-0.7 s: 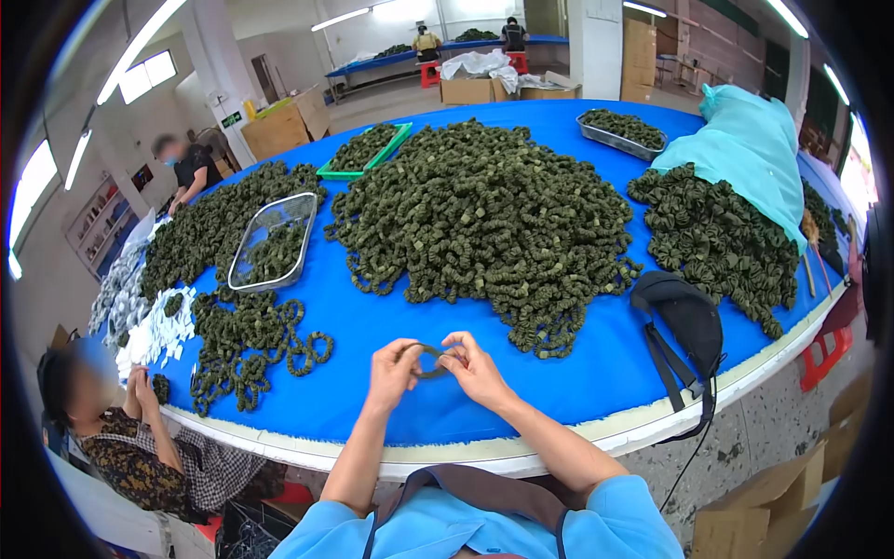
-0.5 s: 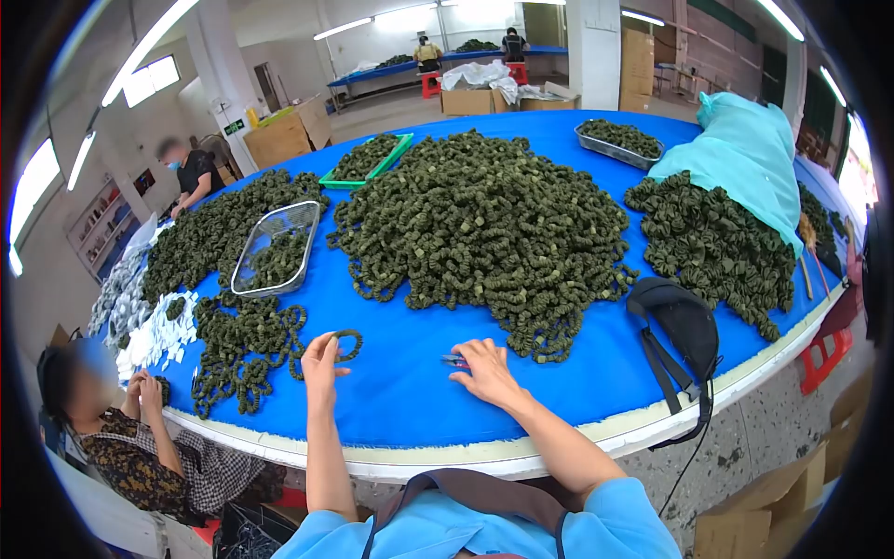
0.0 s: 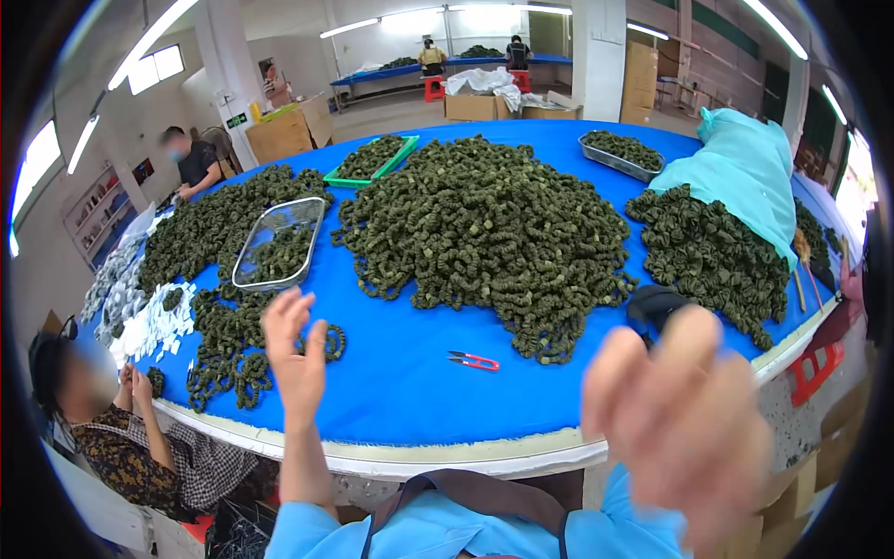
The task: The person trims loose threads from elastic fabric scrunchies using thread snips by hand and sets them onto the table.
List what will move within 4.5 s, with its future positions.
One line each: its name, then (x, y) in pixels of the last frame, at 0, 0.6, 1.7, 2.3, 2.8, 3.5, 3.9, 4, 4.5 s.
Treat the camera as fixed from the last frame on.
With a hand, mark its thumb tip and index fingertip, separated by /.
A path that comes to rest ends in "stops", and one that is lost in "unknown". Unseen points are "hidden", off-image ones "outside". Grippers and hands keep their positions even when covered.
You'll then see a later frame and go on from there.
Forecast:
red thread snips: (475, 361) (475, 361) (475, 361) (475, 361) (475, 361) (466, 353) (486, 341) (484, 345) (475, 345)
olive green scrunchie: hidden hidden hidden hidden hidden (419, 271) (426, 308) (441, 330) (448, 365)
right hand: (680, 468)/(641, 475) (757, 538)/(745, 556) unknown

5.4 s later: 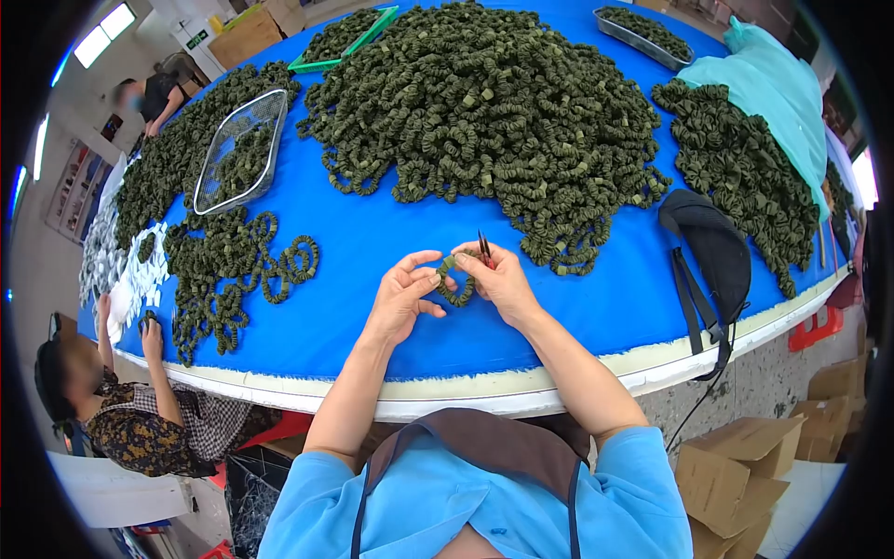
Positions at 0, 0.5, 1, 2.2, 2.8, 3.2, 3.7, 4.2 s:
red thread snips: (486, 252) (482, 253) (484, 254) hidden (465, 253) stops
olive green scrunchie: (455, 279) (442, 264) (382, 252) hidden hidden hidden hidden hidden
left hand: (437, 275)/(437, 254) (421, 266)/(417, 244) (355, 255)/(346, 237) (450, 272)/(446, 251) (439, 267)/(446, 255) (442, 272)/(443, 269) stops

